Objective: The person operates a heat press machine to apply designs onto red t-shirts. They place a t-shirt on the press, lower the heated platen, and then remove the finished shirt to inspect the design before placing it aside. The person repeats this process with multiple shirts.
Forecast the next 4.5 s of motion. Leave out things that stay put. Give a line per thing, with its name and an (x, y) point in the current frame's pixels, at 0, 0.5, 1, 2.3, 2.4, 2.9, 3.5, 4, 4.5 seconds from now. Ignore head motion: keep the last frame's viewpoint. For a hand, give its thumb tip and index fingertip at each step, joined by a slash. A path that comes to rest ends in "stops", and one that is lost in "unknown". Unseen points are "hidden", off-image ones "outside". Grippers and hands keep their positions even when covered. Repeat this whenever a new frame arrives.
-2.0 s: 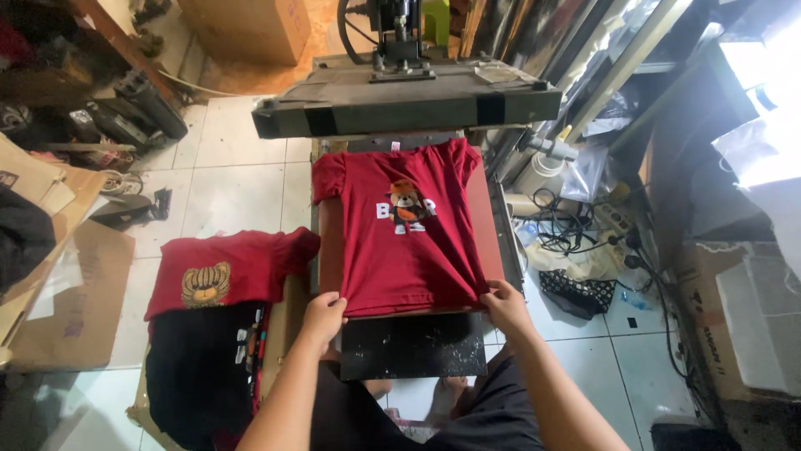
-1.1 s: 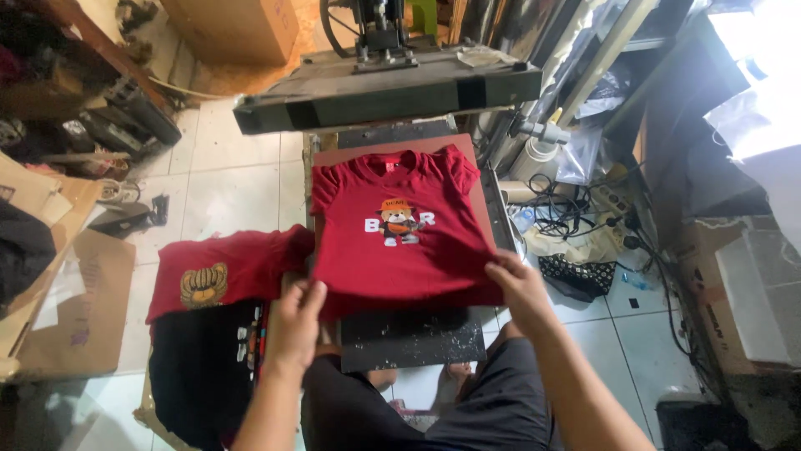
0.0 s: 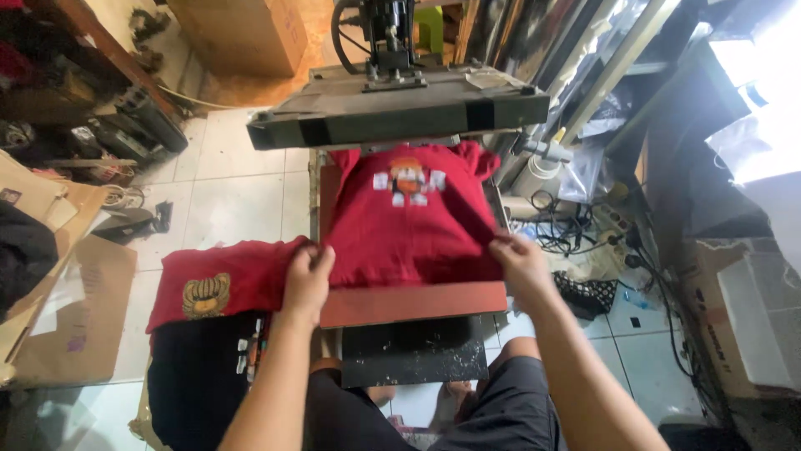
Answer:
red t-shirt with BEAR print: (409, 215) (408, 243) (409, 259) (401, 227) (401, 226) (400, 229) (405, 233) (399, 208) (399, 208)
left hand: (332, 246)/(327, 251) (344, 306)/(343, 300) (338, 304)/(343, 294) (341, 289)/(335, 289) (343, 291)/(336, 293) (344, 307)/(334, 309) (340, 315)/(327, 319) (324, 334)/(324, 331) (327, 324)/(320, 320)
right hand: (488, 241)/(490, 236) (485, 299)/(482, 293) (482, 272)/(482, 266) (476, 274)/(482, 268) (480, 275)/(486, 272) (483, 283)/(490, 284) (485, 295)/(496, 292) (498, 319)/(503, 313) (501, 315)/(505, 309)

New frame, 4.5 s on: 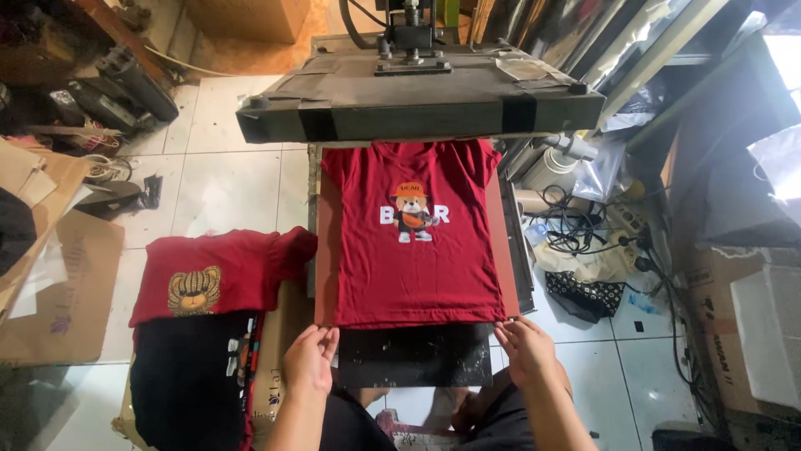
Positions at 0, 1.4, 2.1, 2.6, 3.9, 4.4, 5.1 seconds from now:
heat press handle wrapped in navy cloth: hidden outside outside outside outside (424, 111) (421, 217)
gray heat press upper platen: (417, 90) (417, 90) (417, 90) (417, 90) (417, 90) (411, 113) (410, 169)
left hand: (327, 331)/(318, 324) (393, 360)/(400, 345) (400, 177)/(398, 142) (408, 108)/(410, 99) outside (428, 93)/(408, 34) (423, 266)/(410, 218)
right hand: (511, 326)/(516, 319) (446, 335)/(442, 325) (446, 173)/(449, 129) (434, 95)/(426, 57) outside (449, 99)/outside (457, 225)/(429, 212)

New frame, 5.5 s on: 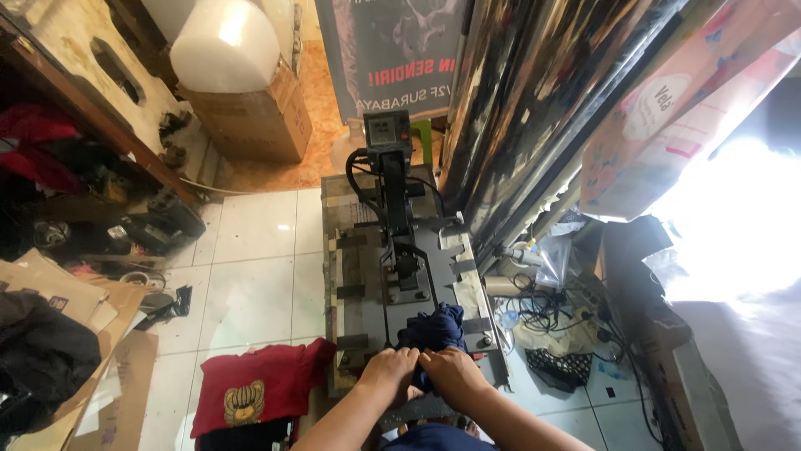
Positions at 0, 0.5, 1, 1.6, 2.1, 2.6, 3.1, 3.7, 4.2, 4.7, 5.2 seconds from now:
left hand: (423, 397)/(412, 365) (404, 386)/(412, 366) (395, 372)/(410, 362) (392, 374)/(412, 359) (394, 374)/(413, 360) (394, 383)/(415, 358) (409, 392)/(415, 356) stops
right hand: (441, 379)/(426, 369) (436, 377)/(423, 367) (437, 374)/(423, 369) (438, 375)/(426, 373) (436, 373)/(426, 371) (436, 375)/(425, 367) (433, 372)/(426, 367) (432, 367)/(421, 358) (432, 367)/(422, 356) (430, 367)/(419, 357) (434, 366)/(422, 347)

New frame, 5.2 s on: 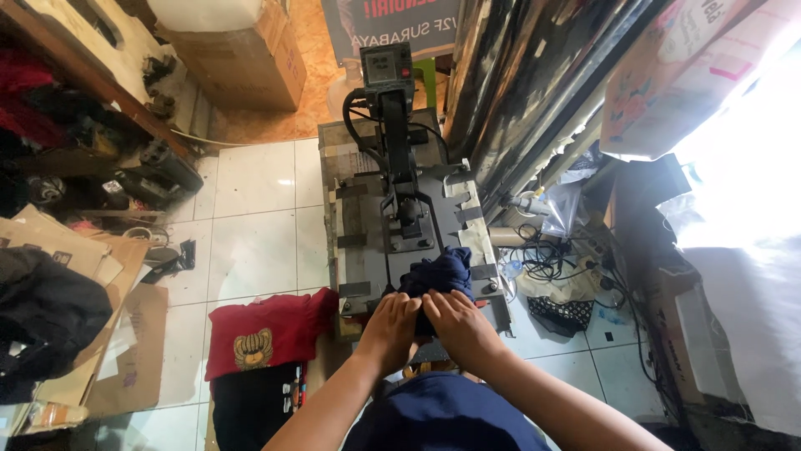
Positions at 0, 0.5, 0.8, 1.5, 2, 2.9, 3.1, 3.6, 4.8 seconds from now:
red t-shirt with BEAR print: hidden (411, 287) (411, 287) (411, 287) (411, 287) (411, 287) (411, 287) (406, 279) (420, 322)
heat press handle wrapped in navy cloth: (423, 302) (417, 189) (409, 124) (409, 94) (406, 87) (461, 144) stops
gray heat press upper platen: (413, 246) (409, 236) (407, 227) (408, 212) stops
left hand: (412, 338)/(417, 310) (423, 239)/(406, 182) (413, 145)/(389, 97) (415, 89)/(390, 44) (414, 90)/(386, 43) (388, 305)/(384, 296) (385, 327)/(377, 321) (352, 316)/(343, 315) (364, 358)/(357, 355)
right hand: (436, 317)/(423, 299) (420, 230)/(416, 170) (423, 135)/(413, 83) (414, 76)/(408, 39) (413, 80)/(407, 28) (459, 297)/(458, 287) (455, 316)/(455, 303) (477, 295)/(487, 292) (479, 343)/(490, 337)

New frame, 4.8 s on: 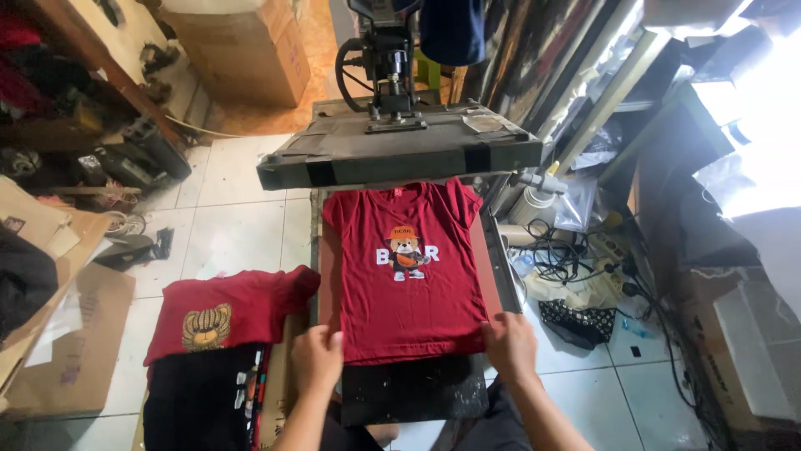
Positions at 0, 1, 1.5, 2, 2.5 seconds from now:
red t-shirt with BEAR print: (407, 272) (413, 302) (434, 322) (451, 326) (443, 326)
left hand: (337, 333)/(330, 331) (354, 332)/(340, 330) (362, 329)/(354, 328) (336, 330)/(332, 331) (335, 334)/(310, 331)
right hand: (483, 323)/(496, 319) (474, 319)/(481, 319) (480, 326)/(484, 330) (530, 307)/(532, 308) (536, 314)/(541, 308)

